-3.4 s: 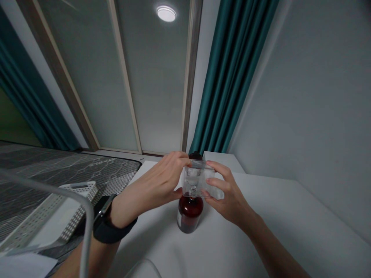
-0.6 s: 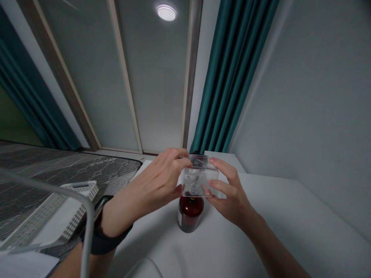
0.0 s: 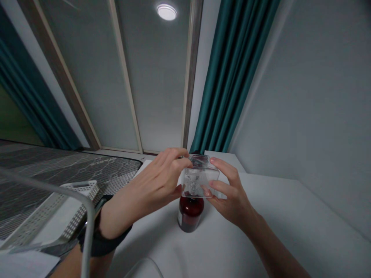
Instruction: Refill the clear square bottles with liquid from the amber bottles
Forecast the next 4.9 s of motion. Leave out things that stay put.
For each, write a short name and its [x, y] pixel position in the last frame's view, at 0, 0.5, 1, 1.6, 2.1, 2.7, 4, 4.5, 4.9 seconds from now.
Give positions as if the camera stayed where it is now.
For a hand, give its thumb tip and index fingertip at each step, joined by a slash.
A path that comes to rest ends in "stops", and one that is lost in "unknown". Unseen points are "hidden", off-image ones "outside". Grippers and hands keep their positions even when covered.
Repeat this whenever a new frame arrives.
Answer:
clear square bottle: [199, 177] [199, 177] [199, 177] [200, 177] [200, 178] [198, 176] [194, 177] [169, 177] [160, 194]
left hand: [183, 179]/[192, 170] [182, 179]/[191, 170] [182, 179]/[192, 170] [186, 179]/[194, 170] [184, 179]/[193, 170] [185, 185]/[195, 166] [183, 185]/[194, 165] [160, 187]/[166, 169] [155, 200]/[157, 183]
right hand: [209, 184]/[205, 188] [210, 183]/[207, 189] [210, 184]/[206, 189] [210, 184]/[208, 190] [209, 185]/[207, 189] [206, 187]/[206, 180] [201, 177]/[199, 170] [204, 175]/[201, 166] [199, 201]/[200, 181]

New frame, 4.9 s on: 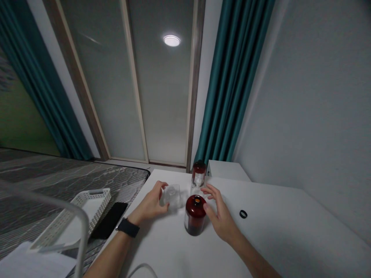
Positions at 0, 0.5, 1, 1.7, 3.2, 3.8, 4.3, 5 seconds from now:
clear square bottle: [171, 198] [175, 200] [186, 210] [190, 214] [206, 227] stops
amber bottle with white label: [195, 215] [200, 213] [217, 199] [219, 197] stops
white pump dispenser head: hidden hidden hidden [229, 206] [242, 206] [225, 207] [212, 216] [211, 218]
left hand: [166, 203]/[168, 188] [168, 207]/[170, 191] [179, 217]/[180, 199] [185, 223]/[186, 204] [196, 234]/[202, 213] [200, 242]/[205, 217] stops
right hand: [205, 203]/[205, 185] [201, 217]/[209, 188] [218, 200]/[227, 179] [236, 197]/[233, 185] [244, 196]/[239, 193] [228, 208]/[230, 204] [213, 224]/[212, 210] [214, 228]/[212, 201]

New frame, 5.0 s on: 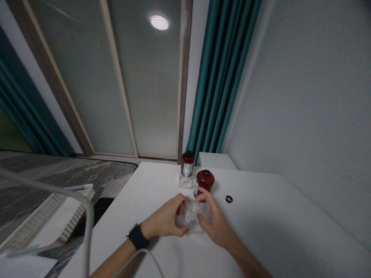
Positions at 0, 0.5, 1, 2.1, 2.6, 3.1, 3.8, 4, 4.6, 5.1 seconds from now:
clear square bottle: [192, 216] [191, 217] [191, 216] [191, 217] [192, 217] [192, 218] [194, 209] [190, 207] [167, 181] [162, 181]
white pump dispenser head: [195, 205] [196, 206] [196, 206] [195, 207] [195, 206] [195, 206] [196, 202] [193, 200] [164, 173] [163, 171]
left hand: [185, 231]/[190, 206] [185, 231]/[190, 206] [185, 231]/[190, 207] [185, 232]/[190, 207] [185, 232]/[190, 206] [184, 230]/[192, 204] [188, 220]/[190, 198] [183, 218]/[186, 194] [160, 186]/[158, 173] [160, 184]/[160, 174]
right hand: [199, 214]/[198, 190] [199, 219]/[193, 193] [197, 220]/[194, 190] [204, 216]/[197, 192] [196, 215]/[194, 189] [196, 210]/[198, 185] [197, 208]/[200, 200] [199, 208]/[199, 200] [198, 209]/[192, 207] [203, 203]/[197, 200]

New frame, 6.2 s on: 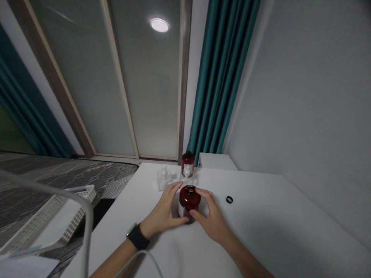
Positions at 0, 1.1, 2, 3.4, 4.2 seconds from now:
small black bottle cap: [230, 199] [228, 198] [208, 192] [185, 192] [187, 193]
left hand: [185, 217]/[183, 184] [183, 213]/[183, 186] [187, 222]/[185, 188] stops
right hand: [192, 209]/[194, 190] [226, 198]/[229, 193] [208, 192]/[209, 191] [190, 196]/[187, 192] [190, 200]/[189, 192]

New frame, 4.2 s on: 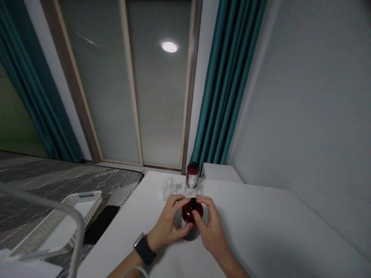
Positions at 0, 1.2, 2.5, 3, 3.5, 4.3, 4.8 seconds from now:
small black bottle cap: [194, 203] [193, 203] [194, 202] [193, 202] [194, 201] [192, 201] [186, 201]
right hand: [196, 211]/[195, 203] [196, 211]/[195, 198] [196, 209]/[196, 194] [196, 210]/[197, 192] [197, 211]/[198, 192] [196, 208]/[194, 193] [196, 206]/[192, 197]

